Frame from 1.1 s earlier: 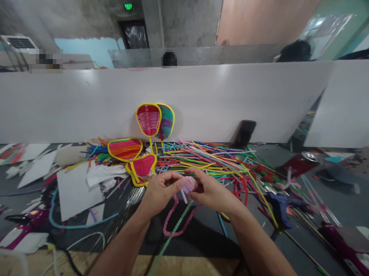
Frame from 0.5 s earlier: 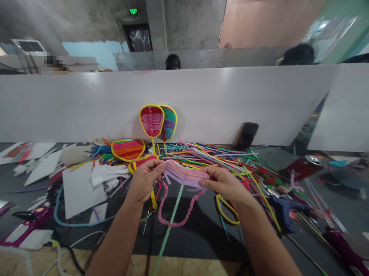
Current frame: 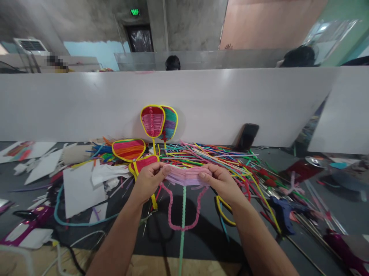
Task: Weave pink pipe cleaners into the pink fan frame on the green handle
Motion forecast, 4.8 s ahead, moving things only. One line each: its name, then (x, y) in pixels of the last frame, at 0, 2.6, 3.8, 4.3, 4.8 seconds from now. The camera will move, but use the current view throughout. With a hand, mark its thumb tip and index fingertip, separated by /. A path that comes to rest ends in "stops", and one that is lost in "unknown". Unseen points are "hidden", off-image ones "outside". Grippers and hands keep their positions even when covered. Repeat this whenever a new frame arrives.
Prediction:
pink pipe cleaner fan with green handle: (184, 191) (197, 191) (199, 192) (190, 191) (174, 196)
right hand: (201, 173)/(200, 177) (213, 168)/(212, 173) (214, 167)/(212, 171) (205, 168)/(205, 174) (197, 174)/(195, 178)

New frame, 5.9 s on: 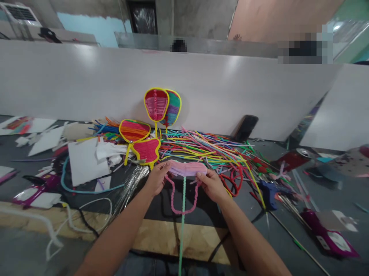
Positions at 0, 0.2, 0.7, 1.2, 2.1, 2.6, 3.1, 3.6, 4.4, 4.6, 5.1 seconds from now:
pink pipe cleaner fan with green handle: (184, 182) (185, 183) (184, 181) (187, 183) (182, 170) (183, 171) (185, 176) (185, 177) (185, 179) stops
left hand: (171, 163)/(174, 166) (177, 170)/(174, 172) (178, 173)/(178, 167) (186, 175)/(185, 165) (184, 178)/(180, 171) (186, 178)/(182, 171) (189, 184)/(189, 178) (191, 184)/(192, 178) (193, 185)/(194, 181) (190, 184)/(189, 183) (188, 186)/(187, 183)
right hand: (197, 174)/(195, 171) (197, 173)/(196, 172) (198, 172)/(196, 171) (191, 177)/(192, 177) (212, 165)/(200, 163) (203, 170)/(202, 165) (200, 171)/(198, 165) (195, 175)/(201, 170) (199, 174)/(196, 170) (199, 174)/(194, 169) (199, 175)/(196, 172)

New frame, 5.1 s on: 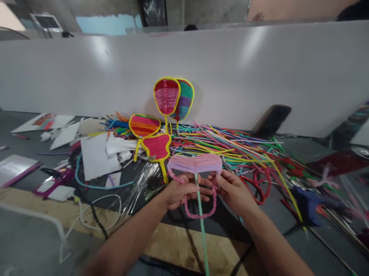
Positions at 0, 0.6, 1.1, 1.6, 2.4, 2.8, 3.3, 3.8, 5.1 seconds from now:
pink pipe cleaner fan with green handle: (197, 180) (206, 174) (206, 176) (213, 185) (216, 186) (215, 186) (215, 190) (214, 188) (209, 182)
left hand: (204, 189)/(202, 184) (184, 161)/(183, 161) (188, 165)/(186, 169) (198, 173)/(196, 175) (196, 174)/(194, 172) (195, 174)/(194, 166) (195, 181)/(196, 169) (194, 178)/(189, 173) (193, 170)/(190, 170)
right hand: (217, 176)/(213, 172) (221, 170)/(221, 170) (224, 170)/(227, 163) (206, 180)/(203, 181) (238, 164)/(236, 157) (231, 167)/(227, 163) stops

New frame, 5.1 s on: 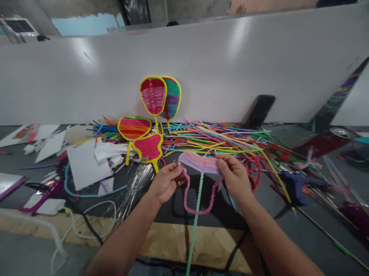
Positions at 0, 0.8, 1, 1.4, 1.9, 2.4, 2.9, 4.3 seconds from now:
pink pipe cleaner fan with green handle: (201, 178) (203, 178) (203, 181) (203, 183) (204, 183) (206, 179) (203, 180) (188, 187)
left hand: (184, 168)/(181, 168) (185, 167)/(182, 167) (189, 169)/(187, 169) (191, 171)/(189, 169) (191, 173)/(190, 171) (192, 173)/(189, 167) (191, 177)/(181, 155) (169, 157)/(164, 147)
right hand: (219, 160)/(216, 158) (219, 160)/(217, 155) (202, 175)/(203, 172) (196, 175)/(195, 177) (193, 181)/(190, 179) (193, 180)/(196, 180) (194, 181)/(194, 185) (208, 168)/(204, 173)

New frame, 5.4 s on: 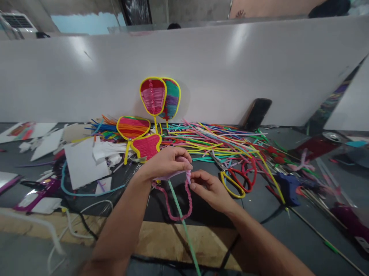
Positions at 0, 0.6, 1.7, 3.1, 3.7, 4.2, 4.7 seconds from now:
pink pipe cleaner fan with green handle: (172, 186) (178, 184) (181, 186) (180, 180) (184, 184) (184, 184) (182, 181)
left hand: (192, 168)/(190, 165) (193, 174)/(192, 169) (194, 167)/(196, 164) (192, 162)/(193, 160) (197, 165)/(198, 162) (197, 165)/(199, 163) (195, 164)/(195, 161)
right hand: (190, 186)/(187, 179) (198, 179)/(192, 179) (196, 183)/(193, 177) (199, 175)/(195, 172) (194, 184)/(196, 180) (200, 176)/(199, 178) (203, 174)/(196, 176)

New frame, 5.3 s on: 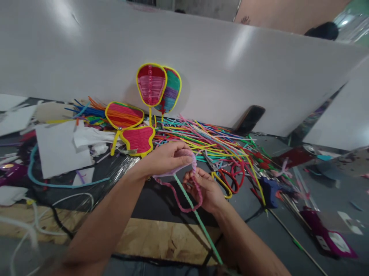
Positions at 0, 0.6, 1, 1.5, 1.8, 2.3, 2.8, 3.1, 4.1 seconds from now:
pink pipe cleaner fan with green handle: (176, 179) (168, 183) (171, 183) (195, 159) (188, 160) (185, 159) (184, 155) (187, 154) (192, 153)
left hand: (194, 160)/(192, 158) (189, 161)/(186, 165) (190, 160)/(189, 162) (187, 179)/(188, 171) (191, 191)/(187, 184) (190, 186)/(184, 182) (185, 184)/(181, 177) (184, 180)/(182, 174) (186, 182)/(182, 179)
right hand: (194, 175)/(192, 177) (187, 177)/(186, 176) (194, 170)/(191, 174) (218, 158)/(214, 159) (207, 163)/(202, 161) (200, 164)/(196, 163) (193, 171)/(193, 172) (195, 170)/(194, 171) (208, 160)/(205, 161)

